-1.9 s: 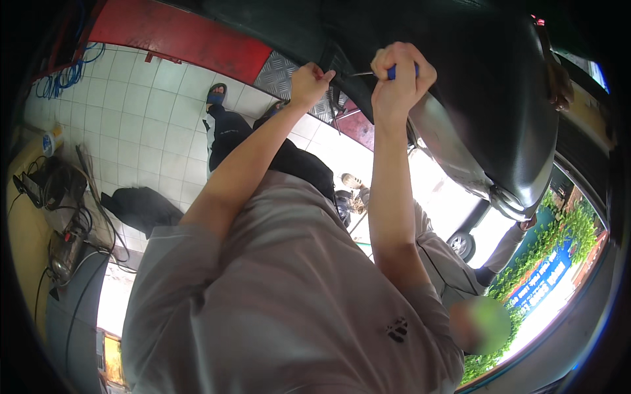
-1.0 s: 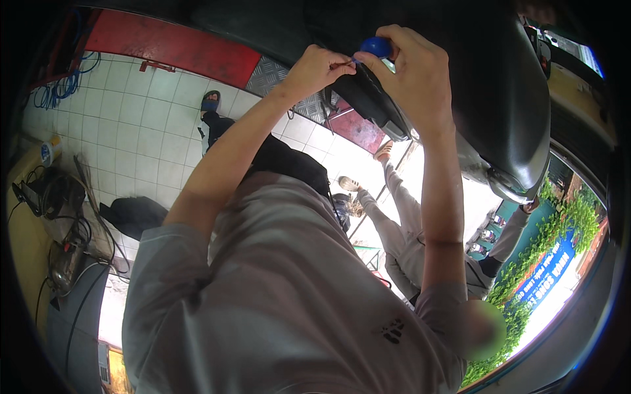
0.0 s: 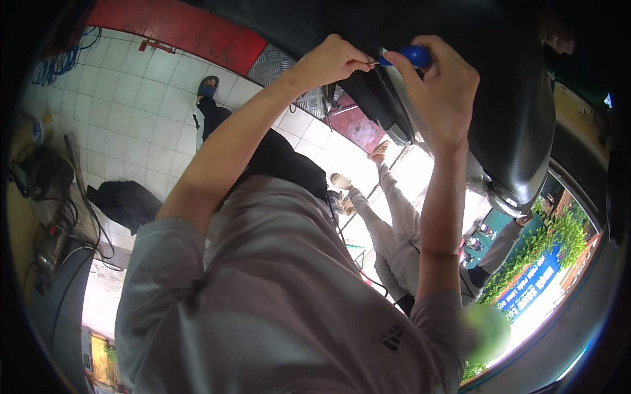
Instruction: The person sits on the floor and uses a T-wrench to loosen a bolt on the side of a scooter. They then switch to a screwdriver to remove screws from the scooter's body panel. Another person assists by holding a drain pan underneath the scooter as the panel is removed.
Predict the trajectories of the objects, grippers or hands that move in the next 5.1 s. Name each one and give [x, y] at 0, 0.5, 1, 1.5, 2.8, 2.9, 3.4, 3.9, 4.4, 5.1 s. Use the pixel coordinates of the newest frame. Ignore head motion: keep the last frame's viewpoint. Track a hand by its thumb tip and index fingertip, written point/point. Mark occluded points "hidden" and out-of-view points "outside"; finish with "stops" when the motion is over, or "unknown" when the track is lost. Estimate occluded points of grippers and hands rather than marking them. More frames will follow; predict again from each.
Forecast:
long blue-handled screwdriver: [391, 60] [392, 58] [391, 48] [392, 61] [400, 62] [404, 65] [400, 64] [404, 63] [395, 59] [402, 61]
left hand: [369, 68]/[371, 62] [372, 68]/[374, 62] [370, 63]/[368, 52] [376, 71]/[371, 59] [404, 76]/[410, 51] [399, 65]/[403, 54] [398, 69]/[405, 53] [402, 70]/[405, 54] [392, 67]/[391, 53] [392, 69]/[397, 60]
right hand: [397, 62]/[411, 46] [392, 47]/[406, 38] [389, 60]/[415, 30] [397, 49]/[423, 54] [411, 63]/[418, 44] [410, 65]/[419, 46] [412, 61]/[419, 48] [405, 62]/[416, 52] [417, 68]/[426, 58] [408, 67]/[424, 55]

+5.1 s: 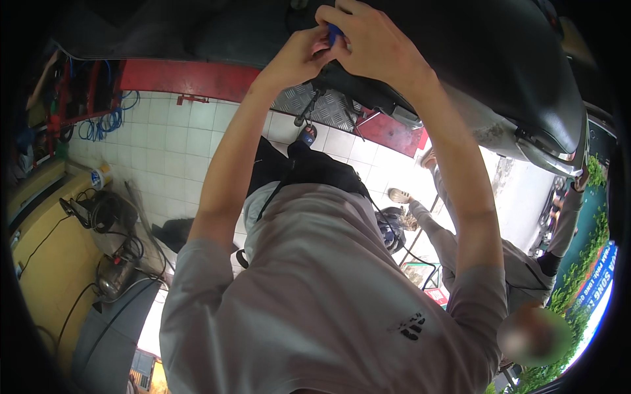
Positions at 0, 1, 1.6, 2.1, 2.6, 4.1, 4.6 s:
left hand: [339, 48]/[339, 39] [336, 51]/[333, 40] [329, 46]/[326, 45] [333, 61]/[334, 51] [326, 64]/[327, 48] [331, 68]/[338, 55] [337, 63]/[335, 58]
right hand: [326, 36]/[334, 19] [333, 41]/[337, 22] [338, 45]/[334, 20] [343, 45]/[349, 21] [347, 51]/[355, 27] [333, 36]/[340, 16] [346, 27]/[356, 17]

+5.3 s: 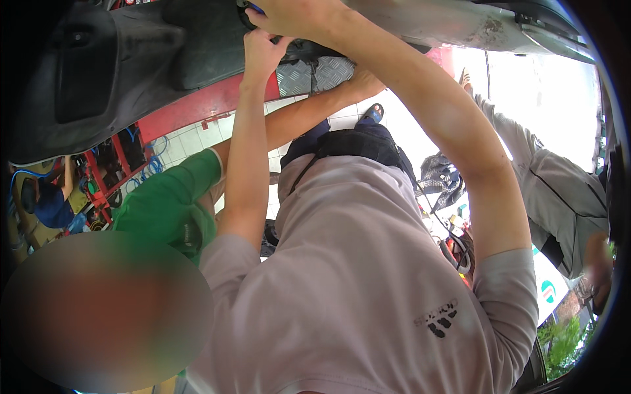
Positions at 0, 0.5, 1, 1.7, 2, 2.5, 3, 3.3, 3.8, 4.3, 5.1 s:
long blue-handled screwdriver: [255, 11] [250, 13] [252, 14] [336, 5] [468, 86] [474, 128] [486, 142] [469, 158] [464, 164] [489, 124] [463, 66]
left hand: [295, 32]/[285, 29] [293, 25]/[277, 24] [296, 30]/[275, 20] [300, 48]/[298, 45] [300, 46]/[297, 44] [323, 60]/[322, 63] [409, 94]/[410, 99] [385, 78]/[385, 78] [387, 79]/[384, 75] [415, 106]/[414, 104] [408, 68]/[395, 57]
right hand: [255, 6]/outside [253, 10]/[257, 5] [256, 15]/[258, 2] outside [491, 76]/[500, 78] [506, 130]/[503, 129] [504, 148]/[501, 147] [486, 164]/[484, 164] [481, 169]/[479, 170] [503, 132]/[506, 130] [478, 69]/[484, 68]

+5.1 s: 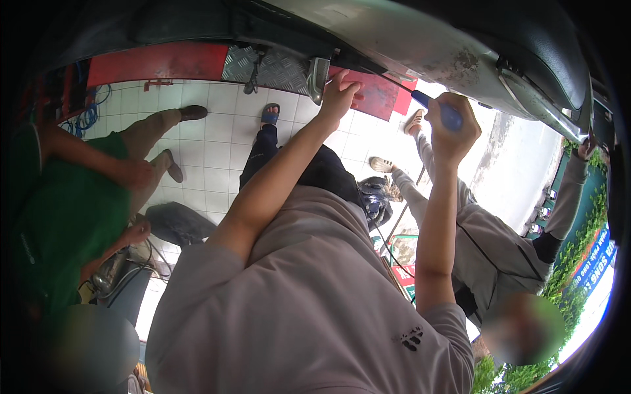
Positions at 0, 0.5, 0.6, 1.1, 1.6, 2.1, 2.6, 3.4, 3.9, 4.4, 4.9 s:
long blue-handled screwdriver: [416, 95] [416, 97] [416, 97] [390, 78] [356, 70] [372, 40] [380, 50] [392, 69] hidden hidden hidden
left hand: [357, 85]/[349, 71] [359, 83]/[352, 71] [360, 83]/[352, 71] [361, 83]/[353, 71] [367, 72]/[365, 65] [380, 60]/[377, 39] [372, 49]/[376, 34] [370, 42]/[371, 34] [365, 93]/[351, 78] [390, 55]/[390, 34] [398, 63]/[396, 46]
right hand: [431, 102]/[439, 103] [430, 106]/[438, 106] [431, 106]/[439, 106] [397, 81]/[403, 75] [366, 72]/[369, 69] [358, 56]/[361, 26] [394, 54]/[374, 26] [407, 66]/[401, 51] [417, 61]/[422, 44] [398, 59]/[409, 39] [401, 67]/[410, 47]

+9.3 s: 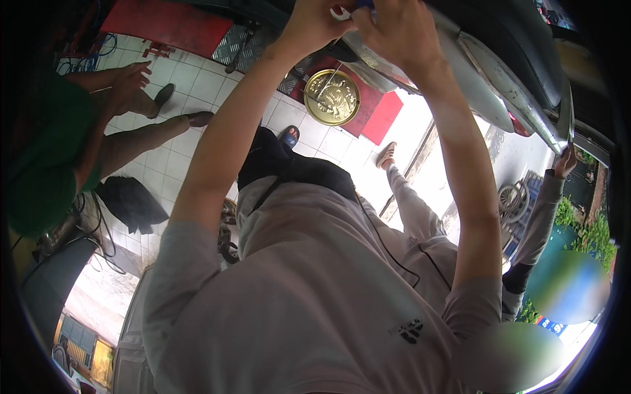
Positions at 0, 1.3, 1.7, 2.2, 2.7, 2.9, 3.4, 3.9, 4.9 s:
left hand: [360, 18]/[360, 4] [359, 18]/[357, 11] [362, 21]/[365, 7] [352, 23]/[355, 15] [350, 20]/[354, 9] [350, 21]/[353, 10] [352, 17]/[358, 4] [356, 22]/[358, 7] [349, 16]/[346, 4]
right hand: [367, 4]/outside [357, 6]/outside [352, 1]/outside [347, 2]/outside [348, 8]/outside [350, 7]/outside [355, 4]/outside [346, 4]/outside outside

